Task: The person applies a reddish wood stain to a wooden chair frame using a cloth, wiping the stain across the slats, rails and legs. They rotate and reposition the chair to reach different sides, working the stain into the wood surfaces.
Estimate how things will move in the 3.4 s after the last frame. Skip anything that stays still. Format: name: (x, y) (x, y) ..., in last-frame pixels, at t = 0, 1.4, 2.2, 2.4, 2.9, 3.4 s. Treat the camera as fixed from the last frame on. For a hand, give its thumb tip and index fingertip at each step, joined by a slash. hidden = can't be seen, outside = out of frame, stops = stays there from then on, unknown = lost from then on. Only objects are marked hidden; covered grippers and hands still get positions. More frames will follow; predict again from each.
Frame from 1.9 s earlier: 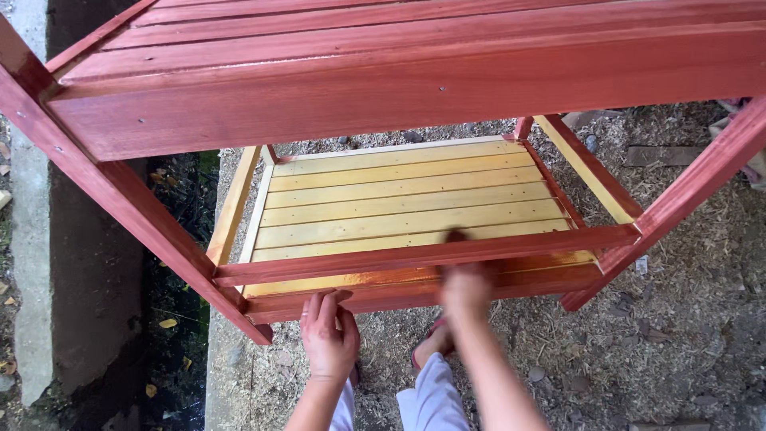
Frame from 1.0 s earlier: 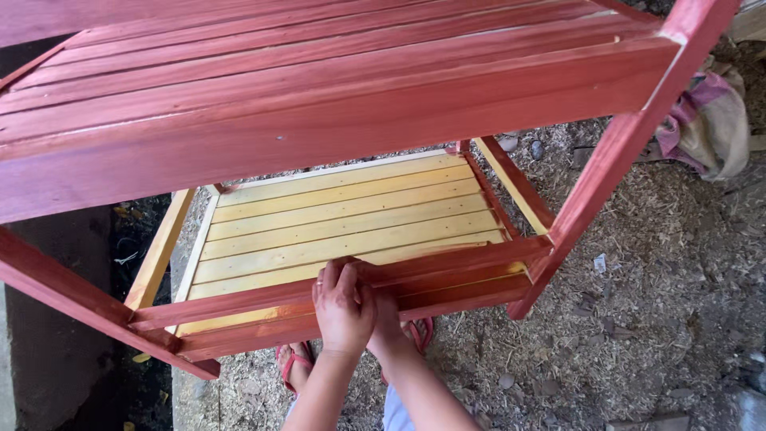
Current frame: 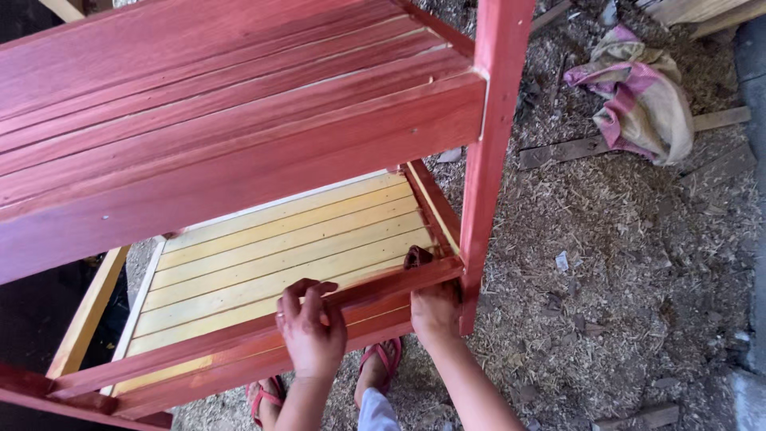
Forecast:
stain-soaked reddish-brown cloth: (420, 260) (221, 307) (182, 334) (187, 336) (166, 344) (158, 371)
left hand: (330, 305)/(333, 286) (180, 333)/(168, 304) (119, 416)/(117, 394) (98, 429)/(97, 409) (101, 426)/(91, 410) (114, 429)/(102, 411)
right hand: (414, 267)/(417, 252) (196, 315)/(208, 293) (172, 358)/(181, 335) (203, 362)/(184, 348) (177, 375)/(158, 350) (149, 379)/(140, 368)

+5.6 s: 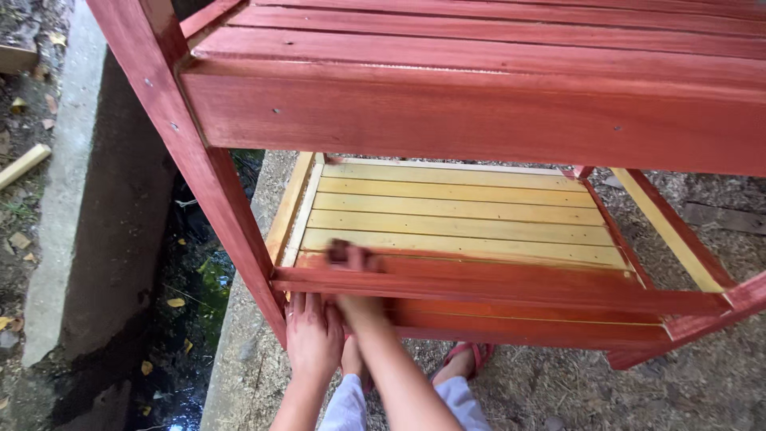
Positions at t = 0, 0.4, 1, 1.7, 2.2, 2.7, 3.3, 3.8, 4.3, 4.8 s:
stain-soaked reddish-brown cloth: (345, 255) (530, 260) (405, 268) (470, 286) (439, 305) (309, 284) (318, 266) (318, 279) (375, 251) (576, 298)
left hand: (325, 304)/(315, 279) (371, 306)/(362, 293) (365, 310)/(349, 295) (352, 324)/(337, 297) (307, 340)/(290, 313) (267, 348)/(242, 334) (268, 343)/(247, 321) (273, 339)/(257, 315) (317, 330)/(317, 314) (386, 324)/(387, 305)
right hand: (335, 263)/(347, 240) (521, 263)/(531, 245) (403, 299)/(409, 269) (447, 328)/(454, 280) (434, 323)/(418, 294) (291, 275)/(291, 260) (311, 268)/(304, 261) (311, 291)/(303, 283) (366, 271)/(385, 245) (557, 302)/(601, 286)

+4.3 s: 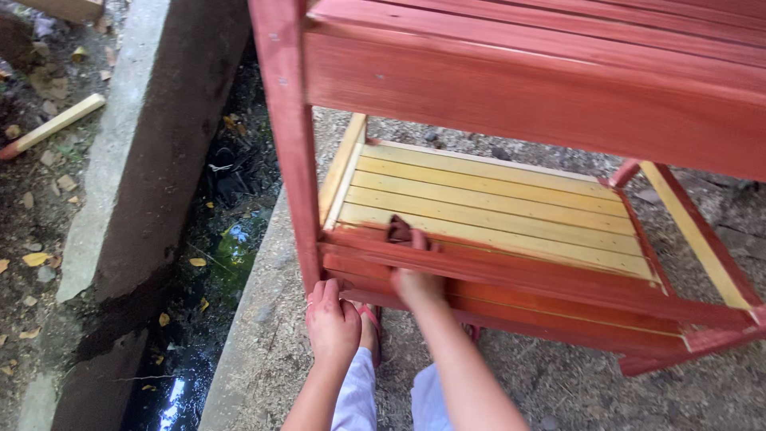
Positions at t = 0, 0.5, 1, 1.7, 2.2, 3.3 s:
stain-soaked reddish-brown cloth: (403, 235) (593, 305) (430, 292) (636, 336) (492, 312) hidden
left hand: (343, 302)/(345, 286) (410, 304)/(412, 286) (398, 300)/(401, 282) (474, 323)/(477, 301) (430, 277)/(426, 246) unknown
right hand: (393, 253)/(414, 230) (574, 306)/(620, 297) (419, 302)/(410, 283) (626, 350)/(627, 329) (552, 300)/(526, 268) unknown

